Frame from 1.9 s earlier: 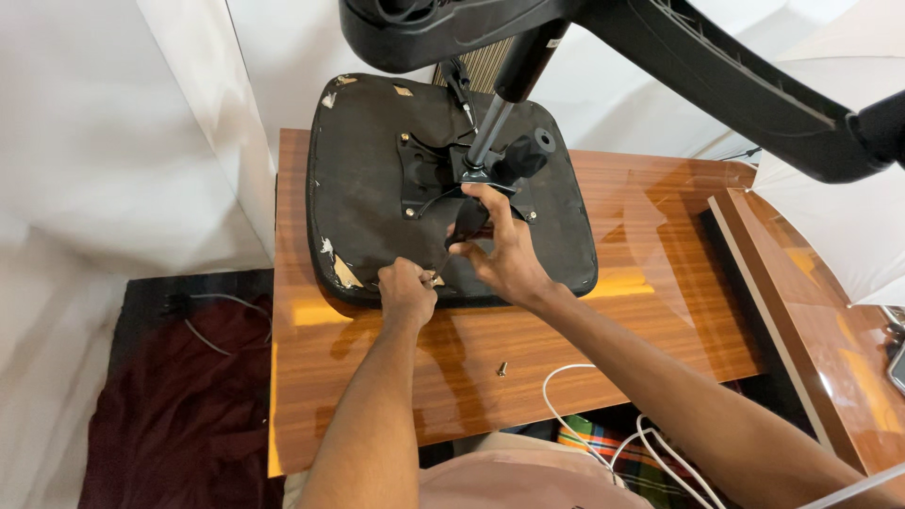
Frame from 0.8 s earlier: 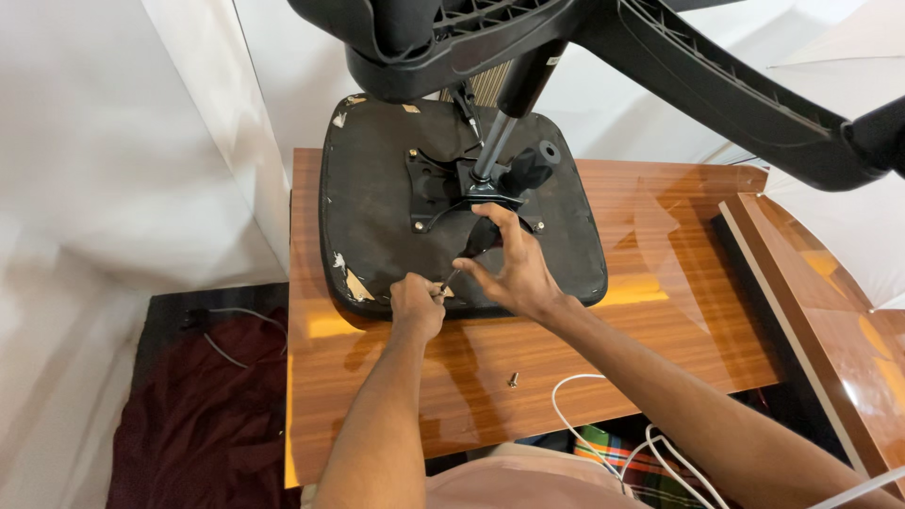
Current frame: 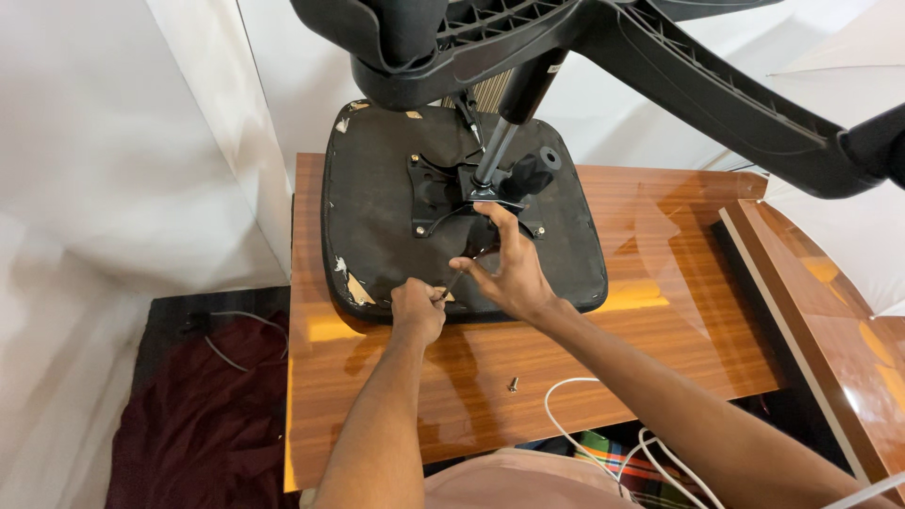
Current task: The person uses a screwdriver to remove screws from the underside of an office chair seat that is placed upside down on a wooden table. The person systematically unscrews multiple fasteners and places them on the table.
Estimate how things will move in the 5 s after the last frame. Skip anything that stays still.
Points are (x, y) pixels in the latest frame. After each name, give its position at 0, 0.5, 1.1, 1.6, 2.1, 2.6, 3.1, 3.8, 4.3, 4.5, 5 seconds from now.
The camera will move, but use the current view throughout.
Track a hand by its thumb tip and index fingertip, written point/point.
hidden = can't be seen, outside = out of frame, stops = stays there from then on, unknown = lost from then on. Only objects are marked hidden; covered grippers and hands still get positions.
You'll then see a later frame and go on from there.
right hand: (457, 263)/(483, 208) (468, 263)/(485, 206) (456, 265)/(471, 203) (461, 260)/(477, 202) (455, 267)/(473, 204) (462, 264)/(483, 202) (467, 263)/(473, 206) (450, 258)/(477, 198) (458, 258)/(480, 198) (461, 260)/(478, 203) (451, 262)/(463, 198)

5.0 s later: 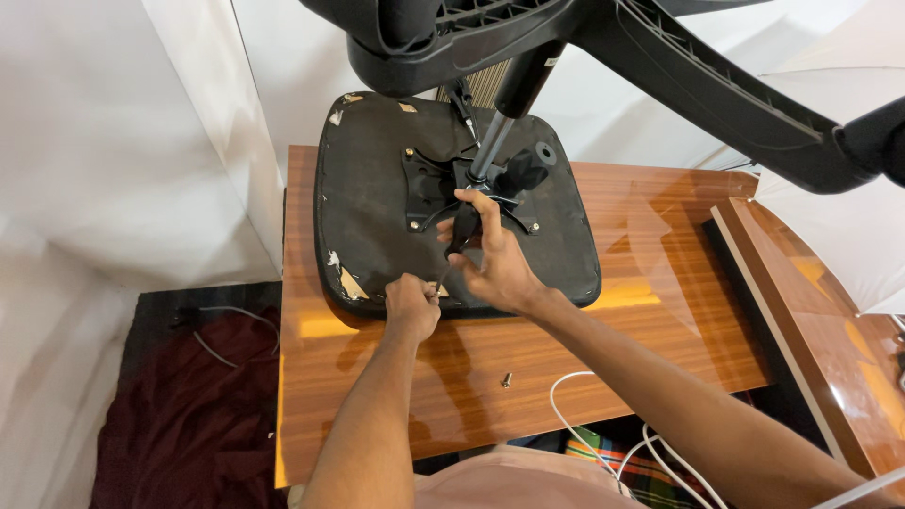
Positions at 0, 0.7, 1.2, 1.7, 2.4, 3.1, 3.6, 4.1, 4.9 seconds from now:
right hand: (446, 256)/(459, 190) (446, 258)/(466, 191) (460, 252)/(463, 194) (450, 248)/(458, 189) (467, 252)/(470, 202) (456, 255)/(444, 210) (464, 250)/(454, 208) (467, 251)/(467, 201) (473, 250)/(490, 196)

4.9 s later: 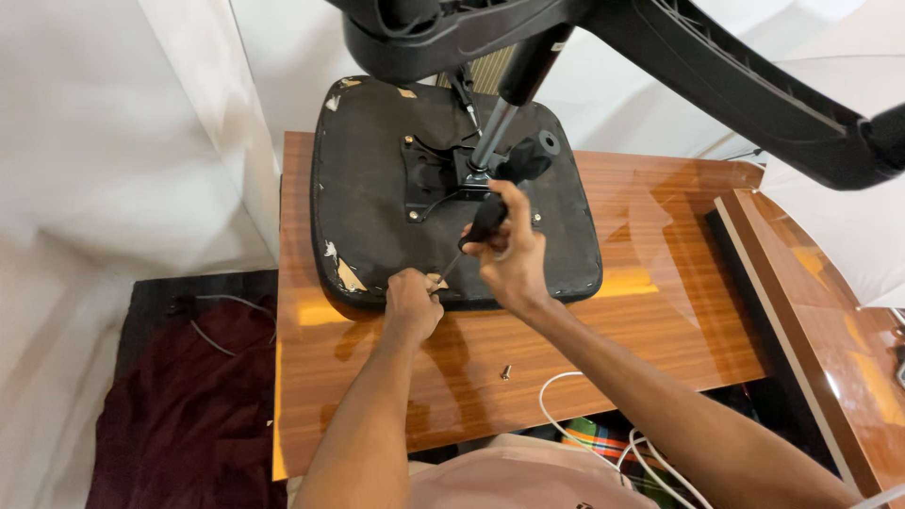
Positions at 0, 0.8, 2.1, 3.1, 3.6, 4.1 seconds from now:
black-handled screwdriver: (475, 233) (621, 193) (609, 316) (591, 362) (592, 399) (607, 331)
black office chair: (470, 170) (470, 170) (476, 169) (490, 176) (481, 178) (468, 184)
left hand: (433, 297)/(435, 286) (400, 310)/(413, 293) (350, 270)/(319, 254) (776, 117)/(740, 155) (831, 110)/(788, 149) (456, 340)/(458, 302)
right hand: (476, 243)/(495, 188) (595, 193)/(654, 171) (571, 284)/(594, 294) (552, 330)/(564, 340) (532, 342)/(539, 348) (582, 309)/(581, 309)

